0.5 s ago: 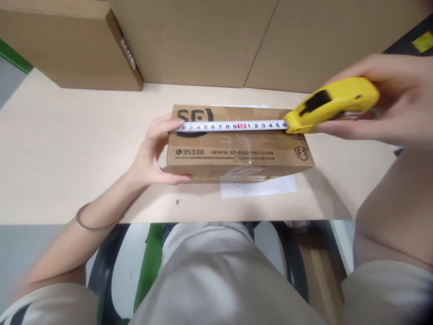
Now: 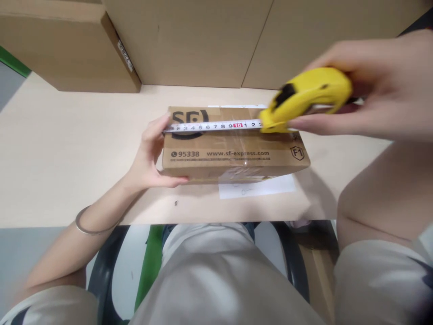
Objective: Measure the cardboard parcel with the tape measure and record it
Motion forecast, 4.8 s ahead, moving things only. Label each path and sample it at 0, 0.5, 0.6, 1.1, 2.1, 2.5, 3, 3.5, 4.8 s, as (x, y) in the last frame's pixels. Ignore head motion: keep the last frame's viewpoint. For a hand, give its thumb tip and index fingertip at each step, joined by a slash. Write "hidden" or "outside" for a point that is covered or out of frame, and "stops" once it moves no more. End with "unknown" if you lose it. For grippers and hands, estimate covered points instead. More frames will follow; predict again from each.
cardboard parcel with yellow tape: (234, 144) (220, 152) (214, 159) (215, 160) (197, 157) stops
yellow tape measure with metal clip: (276, 91) (217, 76) (216, 137) (194, 135) stops
black pen: hidden hidden hidden hidden (294, 143) (282, 150) (286, 152) (288, 153) (291, 152)
left hand: (188, 187)/(165, 117) (160, 122)/(171, 121) (169, 122)/(184, 131) (176, 132)/(180, 132) (151, 128)/(158, 128) (155, 128)/(159, 129) (153, 129)/(159, 127) (155, 128)/(160, 128) (156, 128)/(156, 129)

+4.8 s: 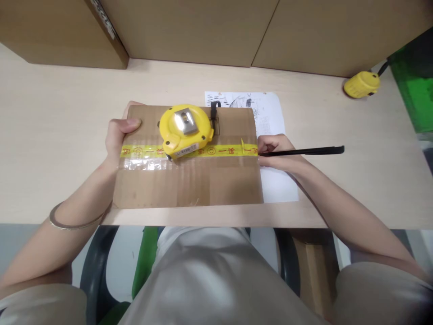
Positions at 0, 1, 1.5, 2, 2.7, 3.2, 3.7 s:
cardboard parcel with yellow tape: (189, 155) (194, 154) (195, 160) (209, 169) stops
yellow tape measure with metal clip: (185, 129) (185, 129) (185, 129) (166, 127) (317, 145) (168, 138) (267, 215)
black pen: (302, 152) (272, 120) hidden hidden (261, 110) stops
left hand: (138, 118)/(140, 118) (141, 113)/(147, 121) (102, 105)/(164, 124) (115, 109)/(175, 128) (165, 149)/(175, 129) (135, 115)/(169, 126) (205, 252)/(222, 235)
right hand: (247, 162)/(262, 157) (258, 137)/(274, 149) (221, 115)/(217, 97) (155, 157)/(140, 101) (289, 161)/(315, 130) (152, 158)/(139, 127) (263, 228)/(252, 214)

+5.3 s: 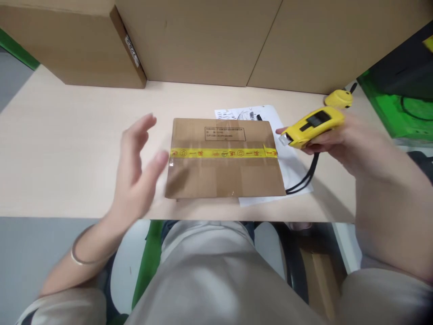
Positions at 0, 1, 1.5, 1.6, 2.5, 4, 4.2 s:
cardboard parcel with yellow tape: (225, 157) (245, 162) (246, 150) (244, 150) (227, 158) hidden (206, 155)
yellow tape measure with metal clip: (313, 126) (191, 112) (208, 119) (211, 120) (239, 131) (228, 135) (228, 135)
black pen: (260, 118) hidden hidden hidden hidden (279, 117) (298, 121)
left hand: (171, 158)/(160, 121) (195, 196)/(145, 114) (193, 202)/(184, 136) (192, 203)/(183, 136) (181, 126)/(193, 123) unknown
right hand: (303, 141)/(301, 132) (190, 140)/(197, 107) unknown

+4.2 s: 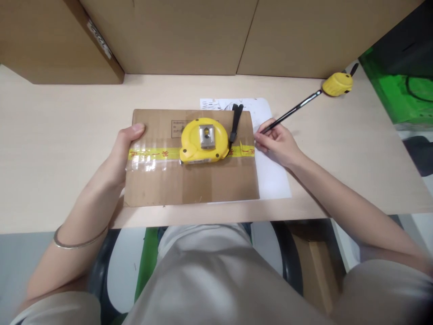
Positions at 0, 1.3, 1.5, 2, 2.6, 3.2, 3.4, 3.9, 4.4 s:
cardboard parcel with yellow tape: (191, 156) (199, 156) (199, 155) (199, 155) (201, 154) (201, 155) (201, 155) (201, 155) (203, 153)
black pen: (290, 113) (296, 135) (299, 135) (298, 138) (299, 134) (301, 135) (301, 136) (300, 132) hidden
left hand: (131, 123)/(154, 133) (154, 119)/(166, 116) (154, 120)/(164, 116) (155, 120)/(167, 114) (154, 120)/(164, 121) (155, 120)/(163, 121) (154, 119)/(164, 122) (153, 119)/(163, 119) (147, 115)/(169, 124)
right hand: (252, 133)/(261, 134) (245, 153)/(262, 151) (246, 151)/(263, 151) (246, 151)/(263, 150) (246, 151)/(265, 151) (247, 150)/(265, 150) (247, 151)/(266, 150) (248, 148)/(266, 151) (253, 100)/(256, 100)

